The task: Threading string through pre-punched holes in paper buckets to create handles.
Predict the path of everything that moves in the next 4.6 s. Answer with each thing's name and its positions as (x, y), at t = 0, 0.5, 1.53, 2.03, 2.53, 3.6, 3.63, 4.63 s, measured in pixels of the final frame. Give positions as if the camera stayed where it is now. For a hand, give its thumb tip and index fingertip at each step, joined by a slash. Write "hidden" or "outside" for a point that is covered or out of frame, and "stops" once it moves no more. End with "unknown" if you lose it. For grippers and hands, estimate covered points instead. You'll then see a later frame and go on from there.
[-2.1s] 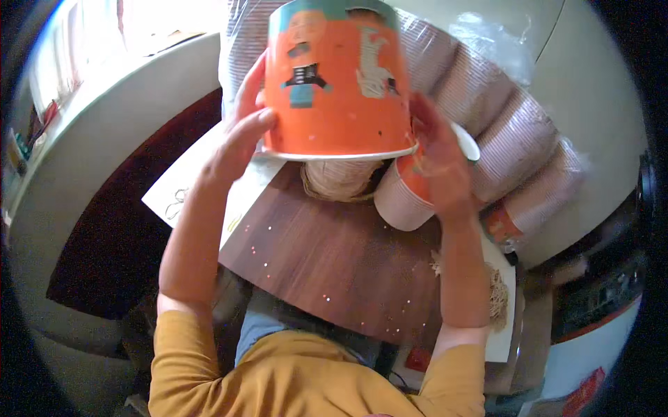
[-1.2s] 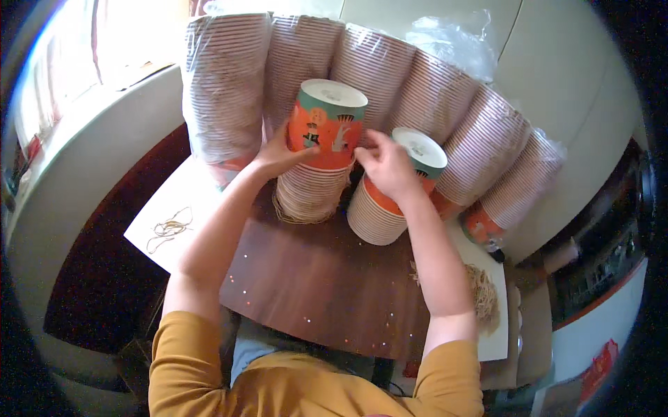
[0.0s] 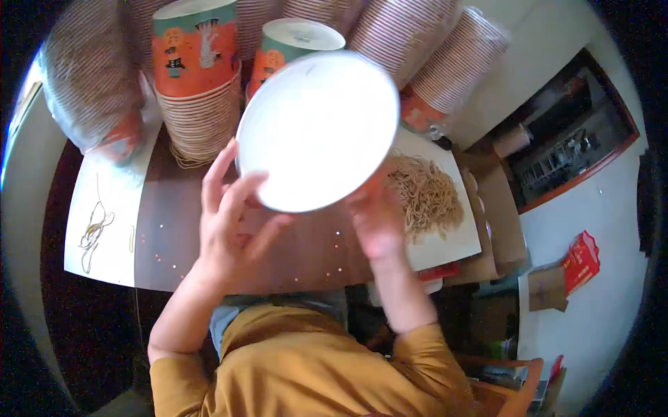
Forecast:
orange printed paper bucket: (318, 138) (255, 202) (287, 191) stops
piece of twine: hidden hidden (360, 117) (387, 122) (521, 144) (331, 238) (332, 238) (319, 253)
left hand: (284, 216)/(261, 173) (225, 257)/(218, 239) (349, 141)/(339, 136) (376, 133)/(368, 130) (360, 145)/(354, 137) (311, 277)/(316, 258) (312, 278)/(316, 264) (283, 267)/(275, 255)
right hand: (376, 192)/(370, 172) (382, 167)/(389, 167) (375, 114)/(374, 119) (395, 121)/(395, 126) (588, 92)/(581, 85) (343, 243)/(338, 243) (345, 243)/(340, 243) (311, 211)/(314, 207)

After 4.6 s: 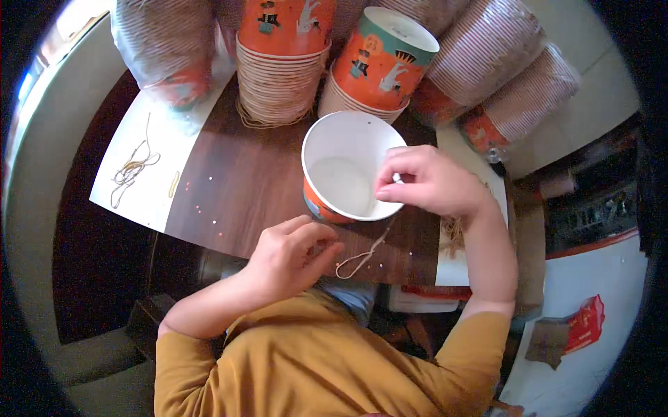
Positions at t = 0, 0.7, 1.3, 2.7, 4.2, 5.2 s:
piece of twine: (378, 242) (369, 240) (368, 238) (358, 241) (372, 232) (370, 234)
left hand: (335, 248)/(331, 234) (343, 226)/(334, 217) (342, 226)/(334, 216) (330, 217)/(320, 204) (321, 211)/(318, 191) (326, 211)/(318, 196)
right hand: (381, 198)/(384, 195) (356, 209)/(360, 206) (353, 208)/(355, 204) (346, 215)/(340, 207) (347, 199)/(348, 196) (340, 206)/(343, 204)

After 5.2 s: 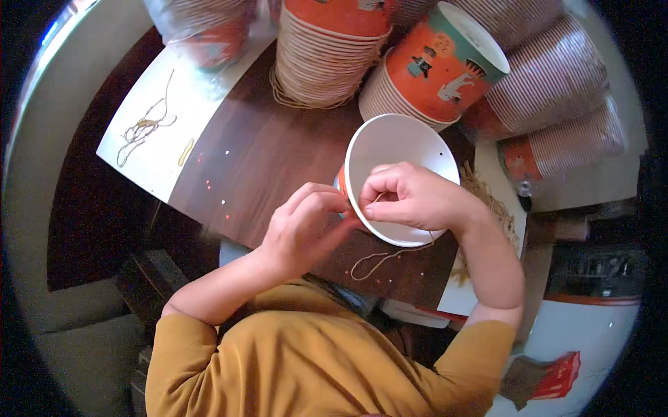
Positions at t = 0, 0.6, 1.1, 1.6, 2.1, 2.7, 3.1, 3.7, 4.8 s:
orange printed paper bucket: (398, 177) (392, 181) (395, 193) (394, 180) (394, 180) (394, 180) (385, 180) (380, 181) (386, 181)
piece of twine: (391, 254) (388, 257) (372, 273) (385, 262) (389, 257) (391, 259) (384, 266) (386, 264) (356, 210)
left hand: (351, 220)/(346, 204) (355, 234)/(353, 202) (338, 246)/(338, 222) (337, 242)/(338, 211) (345, 217)/(350, 210) (326, 220)/(337, 203) (317, 225)/(326, 194) (303, 210)/(300, 173) (313, 210)/(310, 205)
right hand: (368, 218)/(370, 215) (376, 209)/(375, 204) (360, 222)/(359, 222) (365, 219)/(365, 216) (372, 214)/(372, 209) (369, 213)/(367, 205) (355, 205)/(346, 208) (338, 194)/(336, 200) (343, 241)/(346, 184)

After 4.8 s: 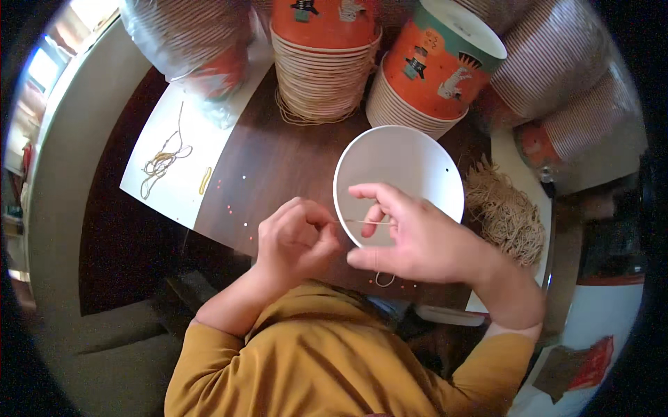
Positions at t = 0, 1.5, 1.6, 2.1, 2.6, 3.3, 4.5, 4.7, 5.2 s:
orange printed paper bucket: (398, 190) (391, 234) (390, 233) (401, 213) (414, 195) (388, 183) (317, 167) (318, 169) (320, 172)
piece of twine: (371, 222) (349, 288) (341, 294) (335, 295) (351, 284) (342, 275) (326, 266) (329, 267) (340, 270)
left hand: (330, 225)/(325, 221) (329, 290)/(341, 277) (327, 288)/(336, 276) (330, 272)/(338, 262) (358, 251)/(354, 250) (350, 254)/(334, 252) (320, 246)/(319, 239) (316, 248)/(324, 235) (323, 251)/(325, 248)
right hand: (357, 254)/(358, 197) (317, 317)/(315, 317) (326, 322)/(334, 318) (372, 262)/(374, 253) (371, 262)/(376, 258) (366, 254)/(372, 244) (339, 242)/(336, 242) (339, 244)/(336, 245) (341, 237)/(332, 236)

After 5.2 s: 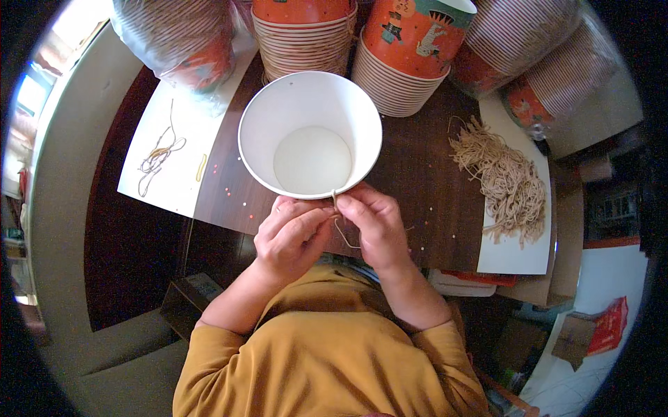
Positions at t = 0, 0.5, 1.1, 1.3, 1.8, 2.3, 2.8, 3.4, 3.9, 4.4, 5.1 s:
orange printed paper bucket: (310, 137) (299, 136) (290, 137) (290, 143) (291, 160) (324, 149) (384, 139) stops
piece of twine: (342, 234) (332, 227) (318, 211) (313, 229) (335, 257) (255, 241) (290, 125) (353, 87) (413, 122) (376, 119) (360, 118)
left hand: (323, 217)/(324, 210) (311, 214)/(311, 214) (307, 231)/(310, 223) (315, 253)/(316, 250) (330, 314)/(331, 311) (187, 253)/(194, 248) (227, 86)/(244, 84) (295, 27)/(306, 18) (307, 70)/(303, 73) (353, 113)/(357, 105) (356, 105)/(357, 90)
right hand: (339, 199)/(330, 201) (346, 185)/(332, 190) (329, 223)/(323, 202) (316, 230)/(313, 220) (347, 214)/(357, 191) (375, 198)/(377, 190) (374, 160)/(363, 170) (377, 123)/(359, 139) (480, 166)/(486, 179) (373, 130)/(349, 112) (337, 130)/(334, 73)

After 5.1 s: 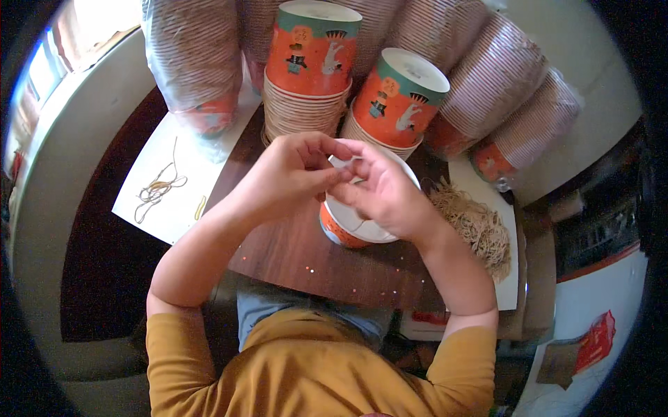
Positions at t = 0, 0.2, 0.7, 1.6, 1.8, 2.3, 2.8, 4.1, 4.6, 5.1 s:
orange printed paper bucket: (364, 198) (364, 198) (369, 200) (370, 199) (375, 201) (389, 210) (388, 221) (391, 234) (393, 233) (374, 209)
piece of twine: (350, 182) (381, 212) (379, 226) (374, 226) (376, 228) (434, 211) (352, 218) (349, 228) (369, 241) (334, 250)
left hand: (348, 172)/(348, 160) (323, 158)/(324, 151) (325, 167)/(332, 164) (328, 169)/(334, 165) (331, 170)/(338, 166) (338, 206)/(339, 198) (331, 219)/(332, 221) (355, 233)/(360, 244) (348, 252)/(351, 249) (322, 259)/(321, 252)
right hand: (333, 191)/(332, 144) (354, 170)/(355, 174) (352, 167)/(355, 173) (344, 165)/(346, 173) (340, 169)/(340, 177) (348, 202)/(350, 206) (362, 219)/(358, 217) (382, 209)/(389, 197) (368, 265)/(373, 258) (347, 268)/(352, 258)

